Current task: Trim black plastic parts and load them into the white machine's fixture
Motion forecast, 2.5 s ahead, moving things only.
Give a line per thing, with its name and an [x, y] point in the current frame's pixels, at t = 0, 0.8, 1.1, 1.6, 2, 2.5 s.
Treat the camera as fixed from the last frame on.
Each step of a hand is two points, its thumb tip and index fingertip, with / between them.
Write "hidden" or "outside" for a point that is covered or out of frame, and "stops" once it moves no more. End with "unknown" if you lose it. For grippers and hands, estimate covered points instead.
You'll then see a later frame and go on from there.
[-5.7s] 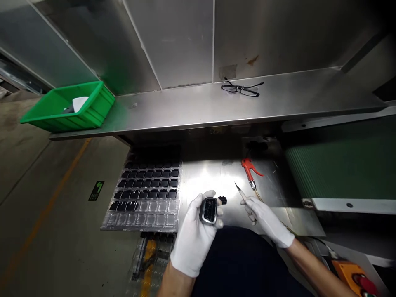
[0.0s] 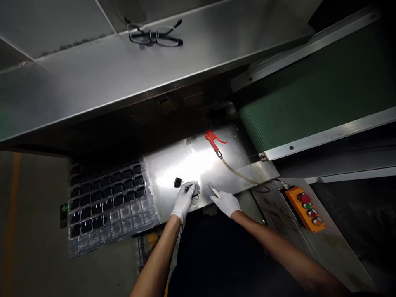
black plastic part: [189, 189] [182, 200] [184, 208] [182, 217] [180, 209] [176, 190]
metal trimming knife: [215, 191] [210, 210] [209, 203] [207, 191] [199, 183] [196, 167]
left hand: [195, 182]/[194, 184] [181, 189]/[190, 191] [173, 189]/[192, 195] [164, 194]/[191, 200] [159, 189]/[186, 192] [163, 177]/[182, 182]
right hand: [213, 195]/[218, 199] [221, 213]/[211, 207] [218, 204]/[215, 202] [215, 191]/[215, 185] [212, 184]/[210, 178] [211, 157]/[213, 147]

